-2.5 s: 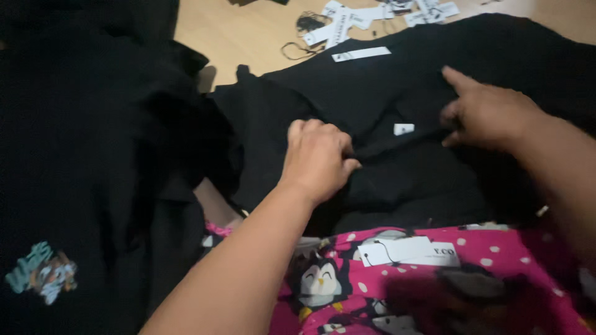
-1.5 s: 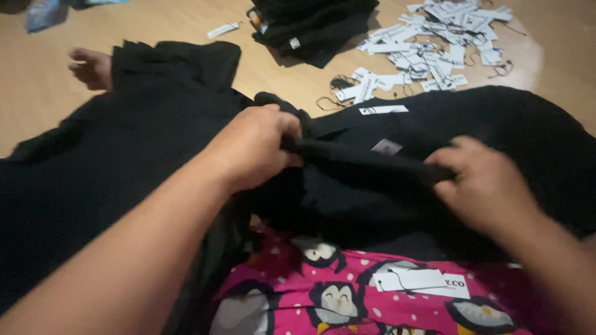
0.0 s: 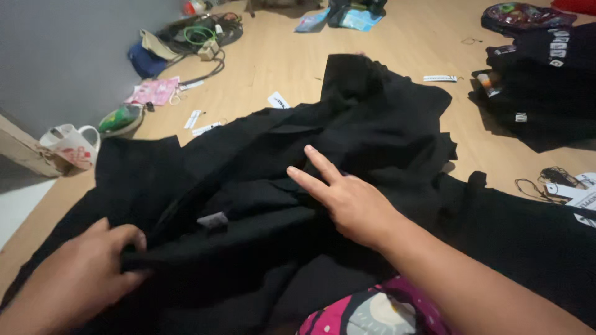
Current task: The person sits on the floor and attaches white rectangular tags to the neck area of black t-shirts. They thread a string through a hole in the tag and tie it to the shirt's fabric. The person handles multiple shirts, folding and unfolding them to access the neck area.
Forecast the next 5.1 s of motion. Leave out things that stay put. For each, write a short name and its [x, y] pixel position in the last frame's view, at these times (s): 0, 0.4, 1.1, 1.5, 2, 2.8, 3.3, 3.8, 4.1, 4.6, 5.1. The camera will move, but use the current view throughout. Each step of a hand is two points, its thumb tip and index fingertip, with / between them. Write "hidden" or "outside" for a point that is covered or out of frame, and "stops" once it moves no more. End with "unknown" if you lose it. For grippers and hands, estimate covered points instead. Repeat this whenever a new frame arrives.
black t-shirt with hang tag: [251, 237] [242, 241] [260, 224] [267, 221] [268, 223] [268, 223] [266, 218] [271, 211] [374, 165] stops
left hand: [149, 275]/[141, 260] [135, 182]/[127, 178] [204, 226]/[182, 184] [188, 189]/[169, 167] [198, 182]/[194, 164] [220, 196]/[198, 188] [226, 185]/[214, 165] [226, 160]/[219, 152] [373, 162]/[365, 139] [535, 284]/[540, 239] outside/[567, 302]
right hand: [348, 204]/[291, 172] [338, 266]/[337, 256] [295, 180]/[290, 142] [306, 154]/[305, 138] [316, 147]/[316, 141] [321, 155]/[320, 149] [277, 143]/[272, 138] [286, 168]/[299, 124] [378, 175]/[380, 149] [565, 289]/[593, 265] [565, 325]/[586, 292]

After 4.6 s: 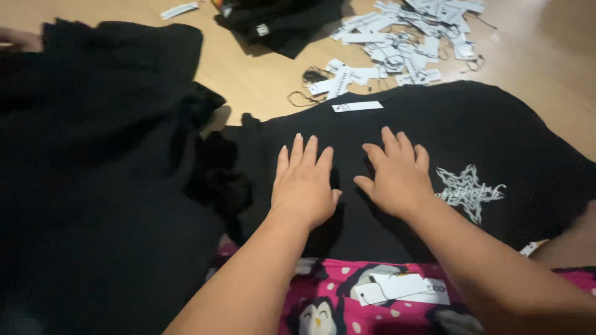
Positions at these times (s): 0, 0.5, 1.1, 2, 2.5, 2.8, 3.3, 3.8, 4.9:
white hang tag with black string: [391, 289] [391, 289] [391, 289] [404, 265] [383, 206] [376, 205] [379, 203] [391, 216] [377, 211]
left hand: [337, 194]/[328, 151] [388, 234]/[362, 191] [402, 268]/[396, 237] [382, 263]/[385, 251] [371, 197]/[364, 200] [372, 199]/[364, 197] [370, 196]/[372, 200] [382, 183]/[380, 186] [374, 182]/[369, 174]
right hand: [359, 180]/[368, 148] [368, 208]/[372, 171] [384, 239]/[374, 190] [386, 244]/[384, 196] [399, 191]/[391, 187] [384, 205]/[387, 199] [381, 204]/[379, 203] [380, 198]/[377, 194] [371, 200]/[369, 191]

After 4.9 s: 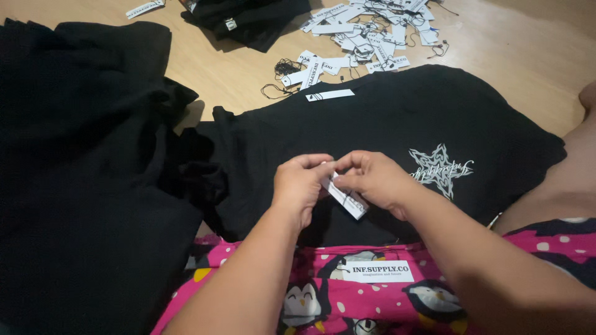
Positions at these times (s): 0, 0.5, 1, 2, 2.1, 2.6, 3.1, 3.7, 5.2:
white hang tag with black string: [345, 195] [349, 190] [342, 183] [365, 165] [364, 161] [338, 177] [338, 208] [324, 201] [372, 161]
left hand: [336, 166]/[331, 158] [342, 172]/[335, 172] [330, 173]/[327, 170] [320, 178]/[320, 181] [321, 184]/[323, 190] [334, 166]/[318, 154] [328, 194]/[328, 192] [302, 182]/[304, 178] [331, 109]/[318, 89]
right hand: [334, 183]/[333, 175] [337, 177]/[335, 178] [338, 178]/[332, 173] [367, 161]/[365, 155] [365, 154]/[363, 147] [342, 171]/[338, 167] [358, 174]/[356, 169] [405, 148]/[404, 168] [350, 92]/[349, 83]

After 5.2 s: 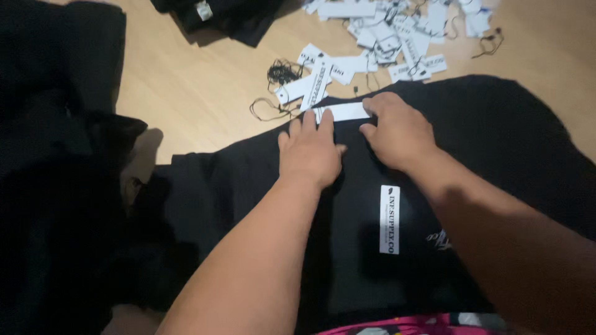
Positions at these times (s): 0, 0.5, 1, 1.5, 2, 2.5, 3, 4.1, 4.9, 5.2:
black t-shirt with white star logo: [363, 191] [363, 191] [355, 189] [375, 199] [397, 211] [390, 220] [392, 212] [390, 209] [400, 208] [402, 210]
white hang tag with black string: [389, 220] [389, 220] [389, 220] [391, 226] [391, 242] hidden hidden [418, 270] stops
white hang tag wrapped in string: [341, 113] [280, 83] [265, 93] stops
left hand: [341, 146]/[325, 113] [286, 118]/[277, 104] [309, 128]/[294, 122] [369, 163]/[349, 159] [440, 244]/[402, 217] [385, 296]/[367, 262] [374, 259]/[380, 231] [416, 257]/[393, 250] [411, 230]/[392, 216] [426, 215]/[394, 206]
right hand: [367, 124]/[366, 106] [366, 129]/[373, 115] [373, 135]/[370, 136] [386, 178]/[386, 177] [400, 259]/[405, 254] [403, 262]/[392, 250] [407, 246]/[401, 244] [425, 229]/[417, 224] [426, 227]/[419, 220] [421, 214]/[417, 208]

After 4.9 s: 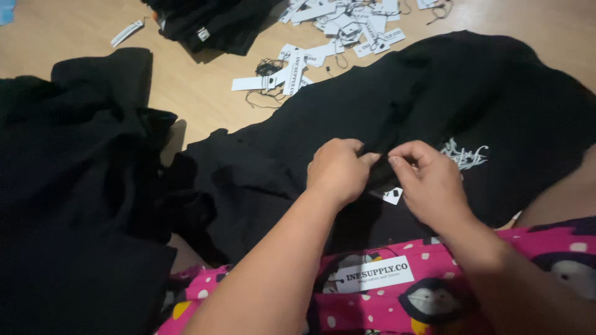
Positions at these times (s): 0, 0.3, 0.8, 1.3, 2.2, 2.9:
black t-shirt with white star logo: [372, 149] [375, 150] [369, 156] [363, 158] [366, 155] [371, 154]
left hand: [375, 155]/[364, 154] [385, 138]/[368, 148] [369, 160]/[358, 160] [350, 172]/[345, 174] [338, 162]/[359, 148] [348, 159]/[352, 166]
right hand: [398, 159]/[391, 155] [390, 148]/[387, 144] [374, 150]/[372, 150] [360, 162]/[359, 168] [367, 164]/[367, 165] [379, 153]/[373, 157]

